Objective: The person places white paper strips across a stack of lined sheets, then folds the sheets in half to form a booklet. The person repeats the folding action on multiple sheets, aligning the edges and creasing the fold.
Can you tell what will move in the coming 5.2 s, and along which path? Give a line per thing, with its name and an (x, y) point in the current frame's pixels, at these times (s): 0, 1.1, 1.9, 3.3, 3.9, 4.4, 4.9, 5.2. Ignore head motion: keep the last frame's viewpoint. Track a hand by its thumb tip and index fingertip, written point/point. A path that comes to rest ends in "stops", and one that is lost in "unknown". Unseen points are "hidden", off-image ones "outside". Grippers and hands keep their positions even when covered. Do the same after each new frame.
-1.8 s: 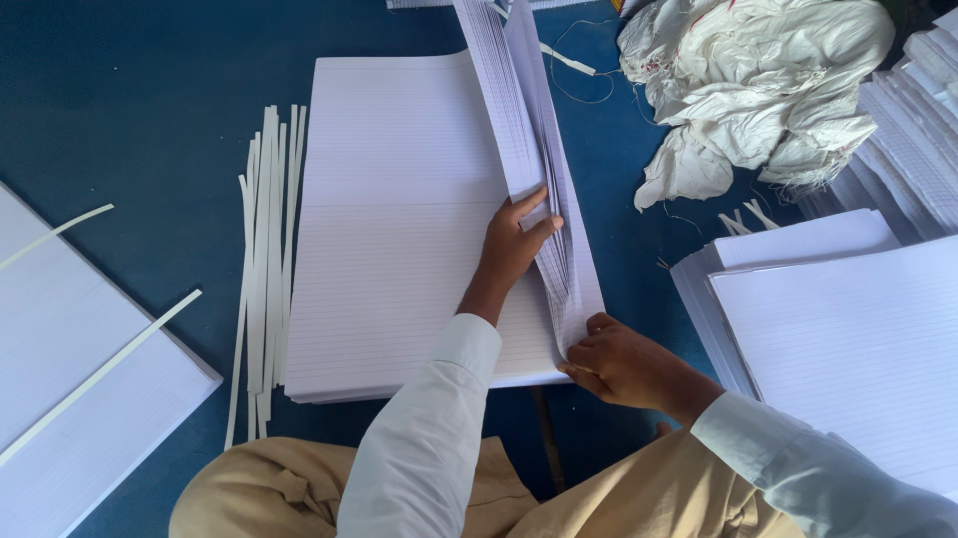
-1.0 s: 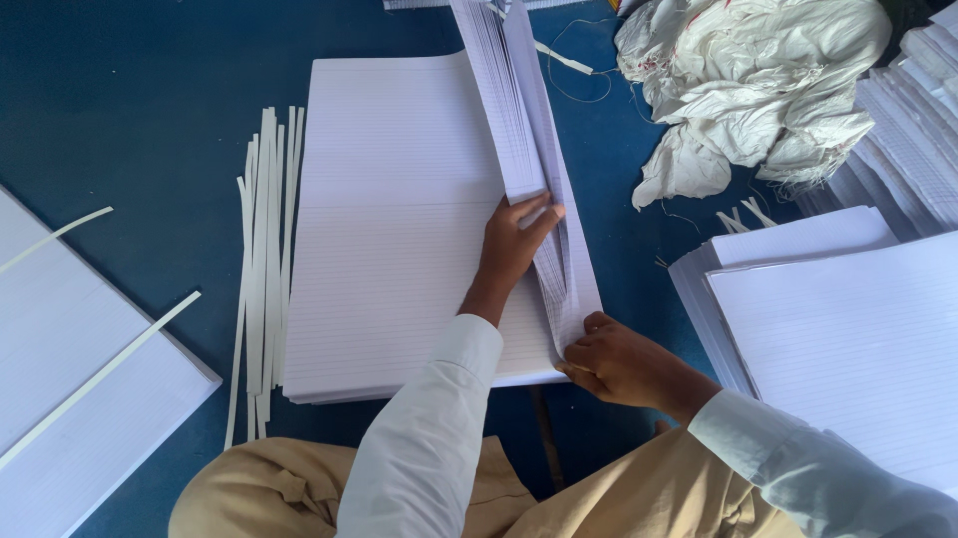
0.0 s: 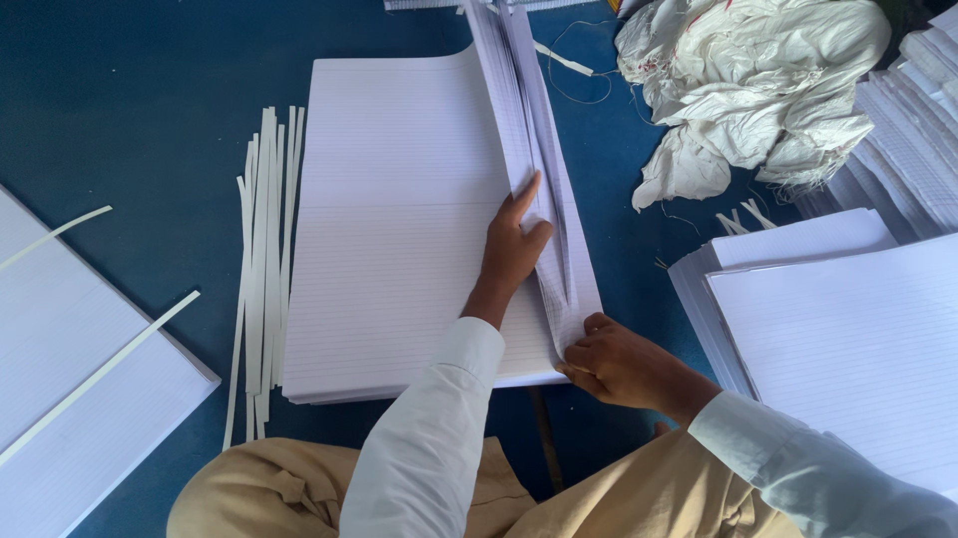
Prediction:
left hand: (545, 222)/(541, 176) (561, 222)/(552, 196) (550, 227)/(549, 184) (559, 231)/(547, 203) (551, 232)/(553, 214) (562, 235)/(551, 212) (554, 234)/(550, 188) (559, 226)/(557, 226)

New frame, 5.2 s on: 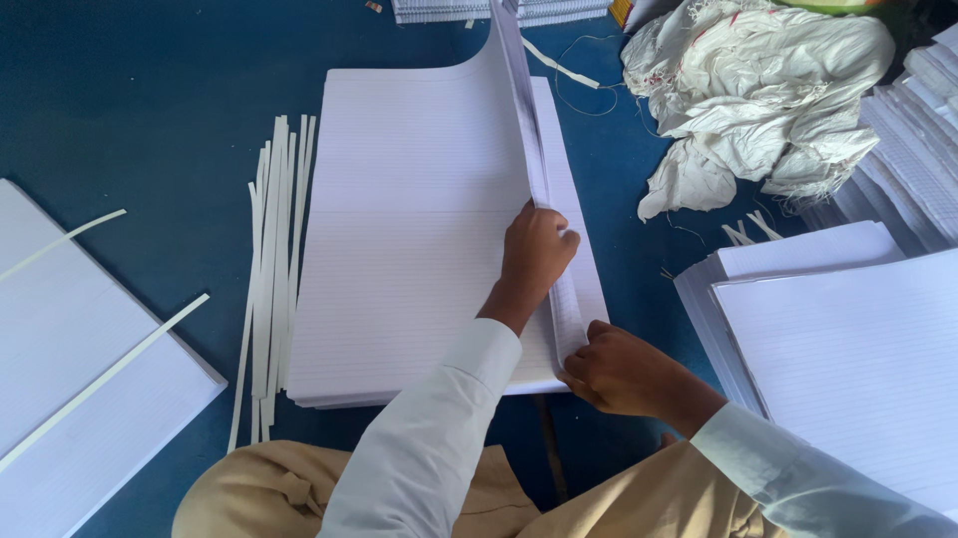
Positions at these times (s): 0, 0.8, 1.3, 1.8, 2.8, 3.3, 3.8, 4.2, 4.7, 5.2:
bunch of lined sheets: (472, 214) (462, 225) (405, 212) (398, 202) stops
left hand: (563, 234)/(560, 234) (460, 219)/(455, 172) (372, 233)/(361, 184) (524, 210)/(531, 192) (562, 254)/(567, 244) (557, 263)/(566, 248) (561, 257)/(566, 242) (564, 255)/(565, 240) stops
right hand: (563, 382)/(586, 381) (507, 318)/(520, 286) (422, 334)/(443, 271) (410, 344)/(445, 276) (602, 336)/(624, 303) (616, 339)/(624, 341) (619, 334)/(625, 331) (616, 334)/(623, 328) (612, 332)/(630, 363) (619, 338)/(624, 375)

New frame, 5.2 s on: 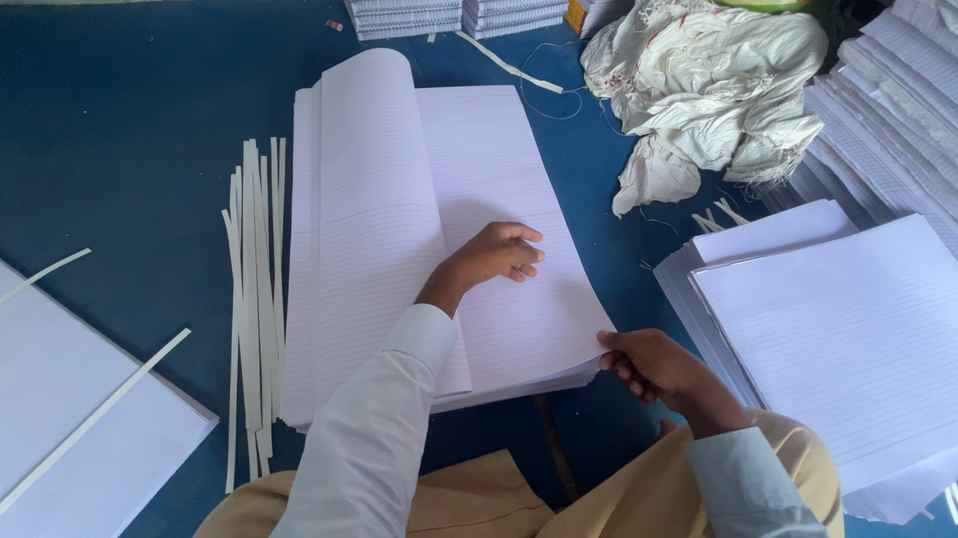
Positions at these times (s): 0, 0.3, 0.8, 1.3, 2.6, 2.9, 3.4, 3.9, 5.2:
bunch of lined sheets: (467, 217) (466, 218) (469, 216) (473, 216) (494, 205) (497, 204) (499, 204) (499, 199) (495, 196)
left hand: (542, 252)/(537, 239) (543, 254)/(537, 238) (522, 200)/(503, 207) (484, 183)/(487, 208) (458, 186)/(472, 204) (458, 185)/(471, 204) (478, 181)/(480, 202) (514, 203)/(484, 201) (518, 207)/(507, 202)
right hand: (603, 334)/(611, 370) (602, 333)/(621, 366) (531, 339)/(543, 351) (557, 373)/(570, 383) (564, 380)/(588, 386) (561, 379)/(589, 383) (563, 379)/(586, 383) stops

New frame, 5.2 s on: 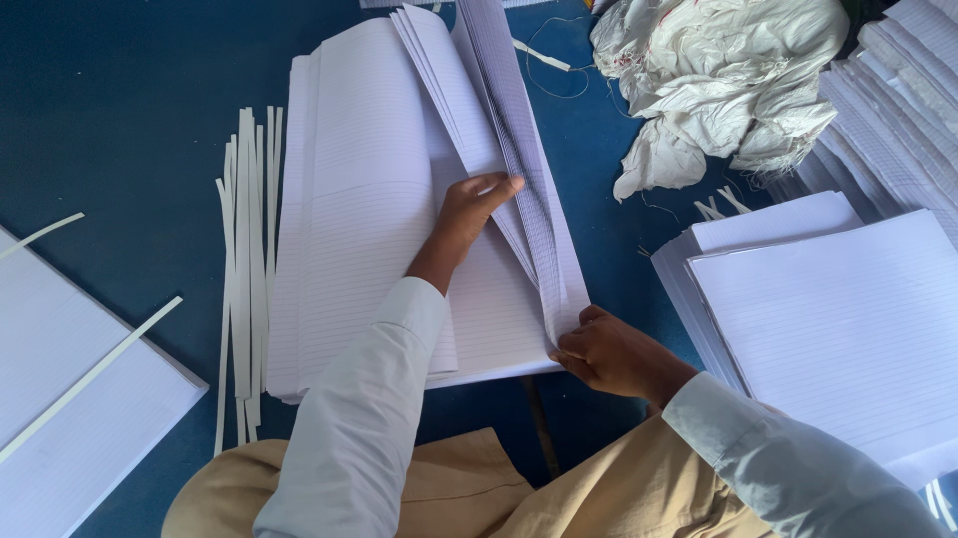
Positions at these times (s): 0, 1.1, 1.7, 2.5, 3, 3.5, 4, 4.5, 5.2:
left hand: (519, 184)/(509, 180) (500, 198)/(503, 169) (526, 193)/(507, 176) (509, 196)/(514, 181) (527, 199)/(513, 179) (518, 205)/(503, 173) (514, 201)/(512, 174) (532, 198)/(512, 176) (515, 203)/(492, 152)

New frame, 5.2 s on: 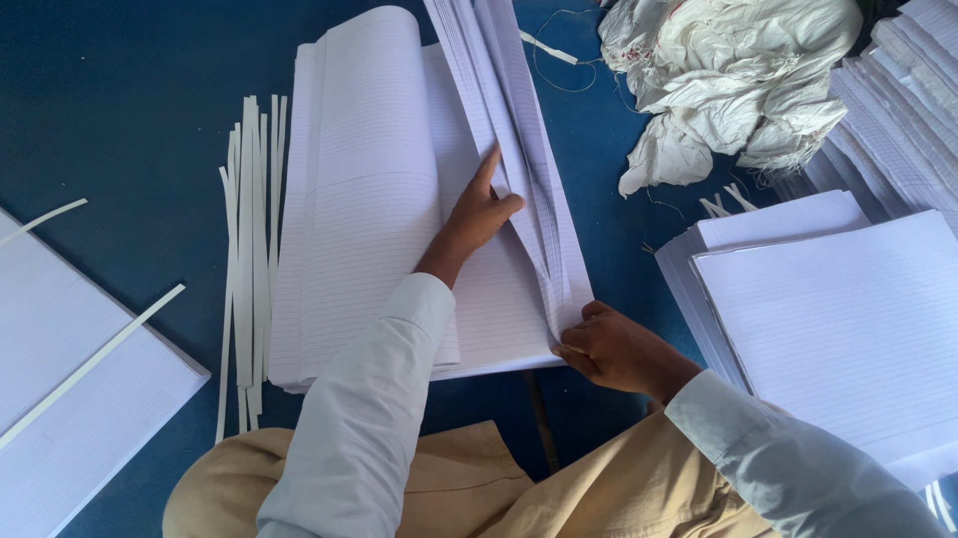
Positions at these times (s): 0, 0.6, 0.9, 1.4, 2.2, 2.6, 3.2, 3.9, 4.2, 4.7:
left hand: (521, 200)/(498, 148) (535, 190)/(519, 172) (536, 194)/(518, 172) (528, 199)/(520, 176) (535, 193)/(519, 169) (539, 202)/(519, 171) (520, 203)/(505, 135) (538, 200)/(518, 167) stops

